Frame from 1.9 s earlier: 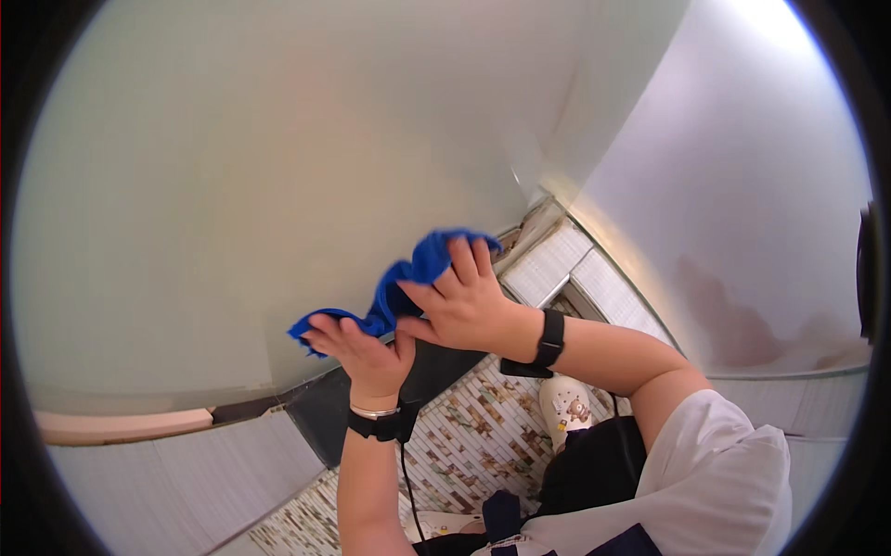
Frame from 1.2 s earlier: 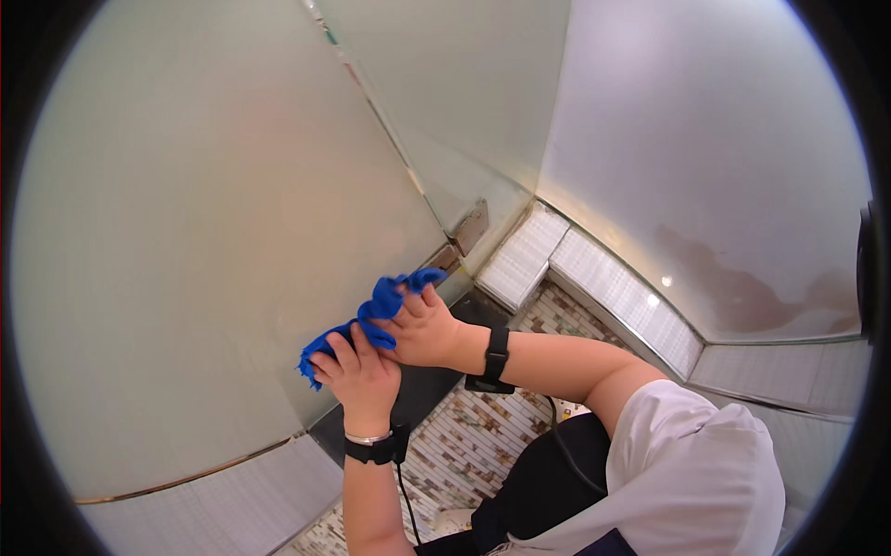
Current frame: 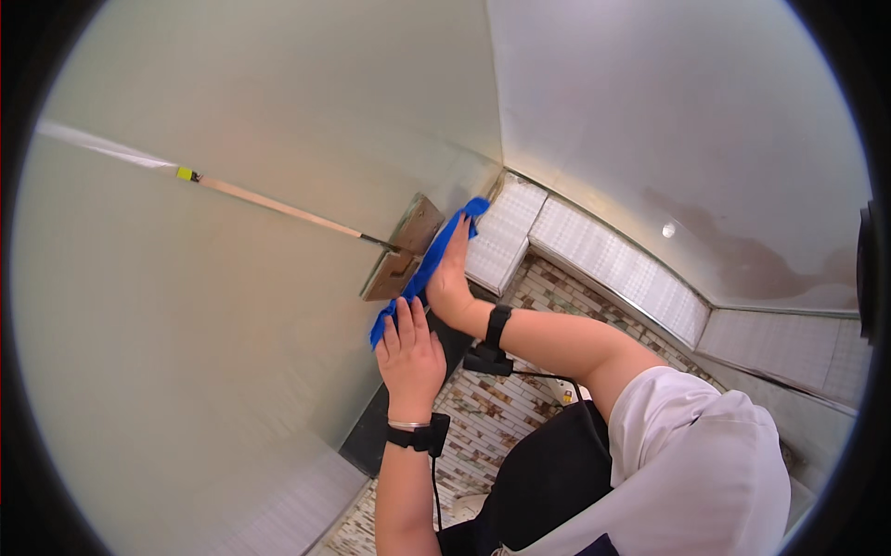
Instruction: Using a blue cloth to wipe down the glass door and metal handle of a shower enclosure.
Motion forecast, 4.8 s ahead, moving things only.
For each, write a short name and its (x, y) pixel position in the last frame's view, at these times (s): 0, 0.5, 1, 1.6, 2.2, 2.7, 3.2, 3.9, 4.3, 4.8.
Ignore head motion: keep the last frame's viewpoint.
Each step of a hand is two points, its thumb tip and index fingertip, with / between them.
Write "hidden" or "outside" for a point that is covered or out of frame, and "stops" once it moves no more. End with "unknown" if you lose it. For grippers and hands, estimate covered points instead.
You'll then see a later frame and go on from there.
blue cloth: (429, 267) (442, 249) (433, 262) (402, 323) (396, 341) (408, 319) (393, 345) (384, 359) (330, 370) (380, 363)
frosted glass shower door: (188, 341) (189, 348) (198, 335) (203, 302) (216, 283) (227, 284) (229, 282) (230, 280) (216, 292) (244, 298)
left hand: (430, 338)/(412, 302) (443, 337)/(419, 299) (442, 328)/(418, 299) (415, 362)/(385, 343) (415, 371)/(390, 350) (427, 362)/(399, 336) (416, 372)/(381, 356) (403, 378)/(368, 375) (328, 383)/(276, 430) (371, 362)/(354, 384)
right hand: (429, 254)/(459, 216) (453, 216)/(478, 187) (452, 221)/(472, 208) (426, 289)/(436, 273) (398, 333)/(416, 304) (424, 305)/(448, 263) (391, 337)/(413, 294) (406, 388)/(383, 367) (348, 372)/(314, 371) (412, 345)/(379, 364)

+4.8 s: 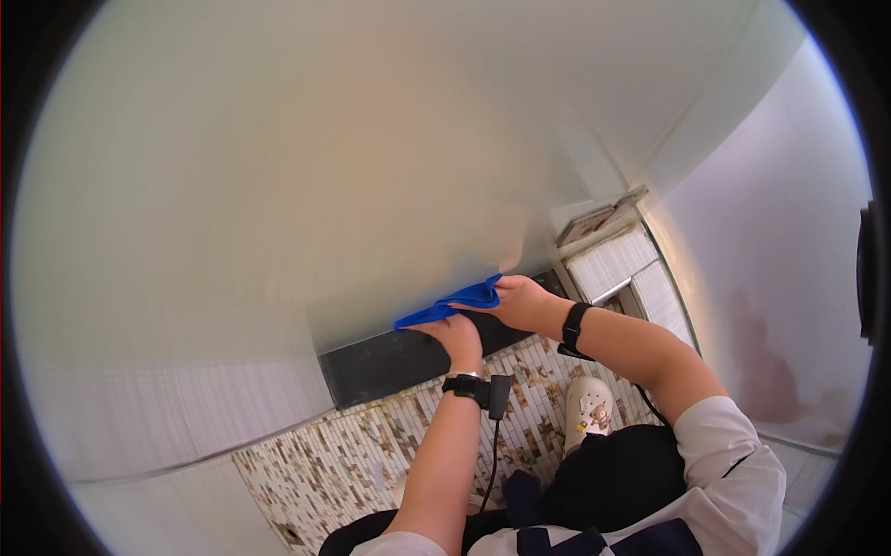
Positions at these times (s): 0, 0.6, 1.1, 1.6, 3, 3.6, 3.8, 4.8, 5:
blue cloth: (448, 304) (518, 272) (328, 277) (348, 286) (290, 285) (270, 245) (258, 252) hidden hidden
frosted glass shower door: (362, 160) (374, 137) (345, 102) (355, 76) (382, 79) (380, 63) (384, 56) outside outside
left hand: (439, 298)/(401, 309) (507, 268)/(513, 257) (314, 288)/(244, 320) (363, 274)/(297, 290) (308, 258)/(246, 270) (291, 253)/(201, 244) (256, 245)/(182, 271) unknown
right hand: (489, 306)/(452, 304) (547, 293)/(516, 279) (378, 275)/(320, 255) (391, 300)/(361, 280) (361, 310)/(320, 268) (358, 293)/(314, 236) (359, 284)/(323, 222) unknown

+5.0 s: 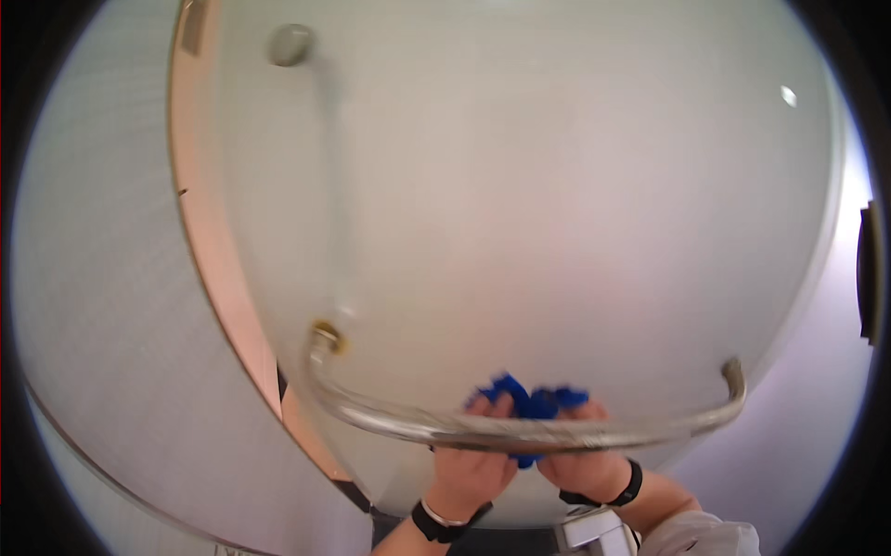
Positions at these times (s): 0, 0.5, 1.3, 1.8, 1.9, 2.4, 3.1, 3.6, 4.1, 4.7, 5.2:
blue cloth: (529, 403) outside (426, 270) (351, 124) (329, 81) (342, 254) (308, 338) (162, 204) (181, 196) (183, 109) (210, 29)
frosted glass shower door: (515, 222) (515, 222) (535, 229) (519, 231) (497, 219) (492, 238) (542, 240) (543, 236) (542, 236) (529, 225) (512, 219)
left hand: (503, 450)/(507, 415) outside/(453, 552) (416, 308)/(338, 247) (349, 140)/(242, 110) (330, 85)/(230, 86) (309, 274)/(207, 206) (284, 431)/(275, 416) (159, 247)/(107, 201) (202, 182)/(159, 168) (185, 50)/(181, 45) (244, 35)/(208, 16)
right hand: (537, 435)/(532, 412) outside/(509, 555) (503, 336)/(480, 250) (443, 274)/(474, 136) (381, 190)/(438, 81) (418, 481)/(438, 257) (229, 432)/(220, 343) (206, 302)/(241, 157) (269, 432)/(275, 237) (269, 356)/(256, 180) (165, 210)/(250, 35)

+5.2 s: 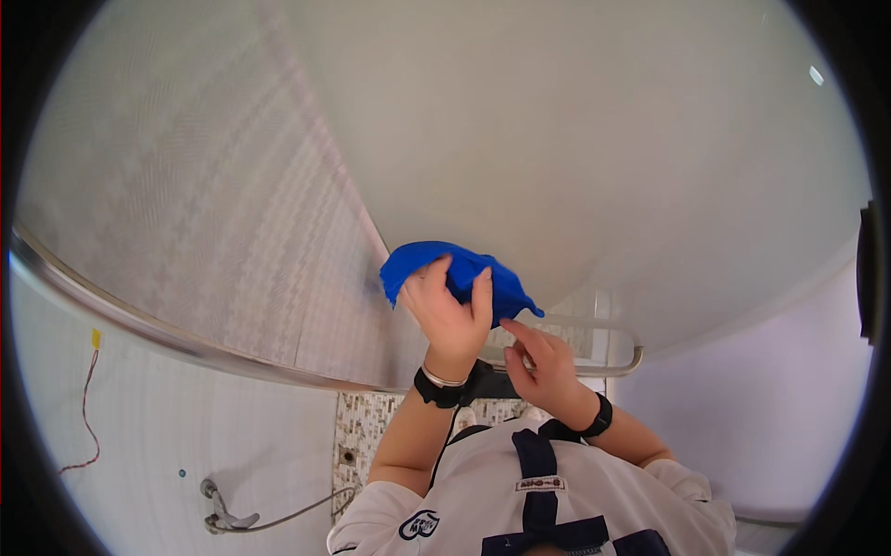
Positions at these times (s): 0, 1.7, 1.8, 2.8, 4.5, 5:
blue cloth: (459, 272) (487, 268) (483, 266) (484, 219) (524, 274) (537, 309)
frosted glass shower door: (564, 167) (565, 125) (565, 124) (588, 120) (602, 174) (593, 172)
left hand: (477, 276)/(441, 248) (476, 288)/(432, 263) (471, 279)/(423, 253) (468, 219)/(411, 175) (526, 277)/(484, 244) (524, 323)/(479, 298)
right hand: (509, 356)/(507, 325) (511, 295)/(501, 260) (511, 295)/(501, 258) (513, 290)/(513, 242) (541, 309)/(547, 284) (548, 328)/(556, 309)

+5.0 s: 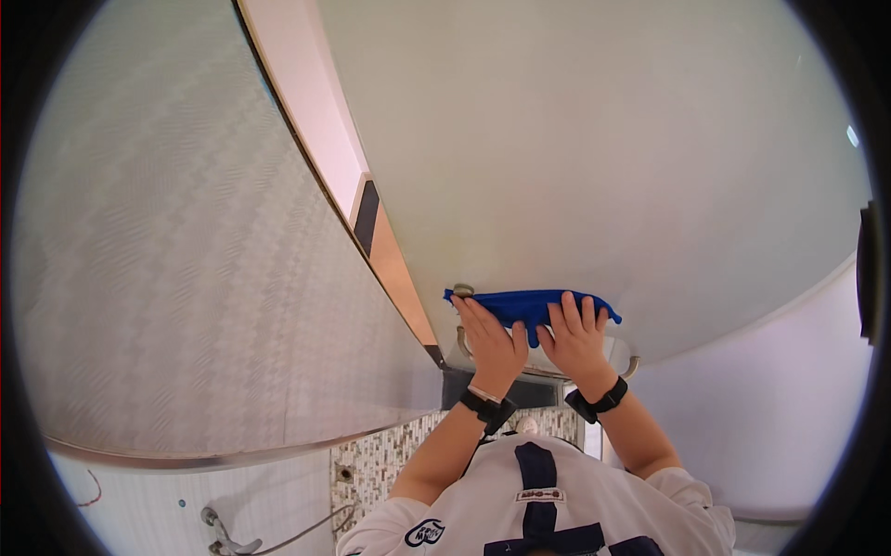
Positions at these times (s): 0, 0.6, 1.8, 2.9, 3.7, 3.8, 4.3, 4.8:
blue cloth: (529, 307) (500, 315) (582, 271) (583, 248) (686, 256) (728, 238) (659, 332) (682, 319)
frosted glass shower door: (578, 167) (587, 183) (559, 147) (560, 111) (620, 110) (634, 116) (595, 120) (595, 128)
left hand: (516, 322)/(470, 298) (498, 315)/(444, 309) (562, 267)/(523, 217) (554, 261)/(507, 211) (663, 263)/(651, 197) (708, 255)/(697, 176) (640, 338)/(657, 309) (661, 324)/(687, 309)
right hand: (542, 326)/(549, 306) (525, 337)/(503, 320) (587, 294)/(622, 267) (576, 267)/(615, 224) (674, 272)/(724, 253) (719, 252)/(768, 233) (656, 335)/(698, 329) (679, 321)/(705, 307)

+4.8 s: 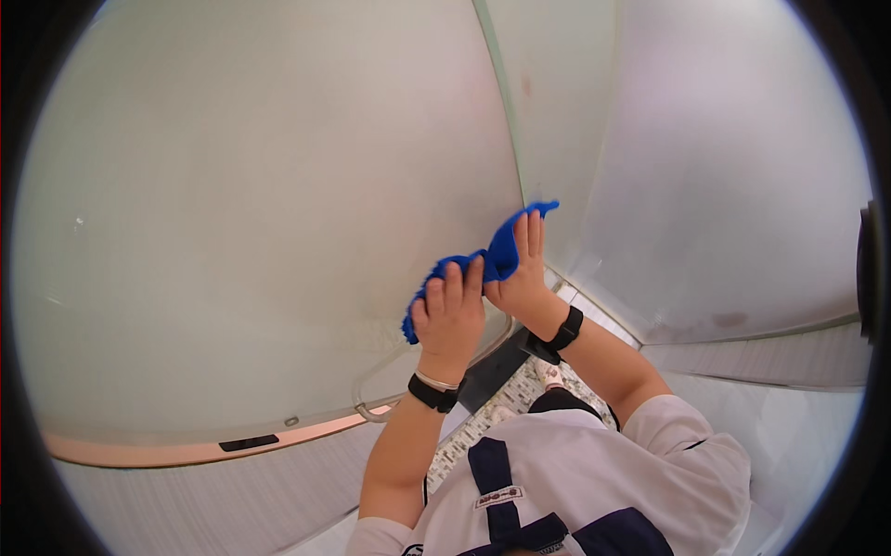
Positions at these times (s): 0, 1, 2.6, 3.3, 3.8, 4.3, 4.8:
blue cloth: (480, 264) (497, 260) (450, 326) (380, 378) (378, 413) (387, 404) (397, 408)
frosted glass shower door: (278, 215) (275, 198) (291, 245) (292, 281) (279, 301) stops
left hand: (468, 286)/(470, 257) (485, 296)/(482, 272) (446, 360)/(413, 354) (363, 391)/(335, 414) (361, 418)/(340, 422) (379, 407)/(384, 411) (394, 412)/(388, 415)
right hand: (481, 266)/(492, 228) (492, 279)/(503, 241) (446, 351)/(422, 347) (410, 377)/(376, 387) (403, 424)/(377, 410) (406, 417)/(410, 411) (419, 416)/(421, 407)

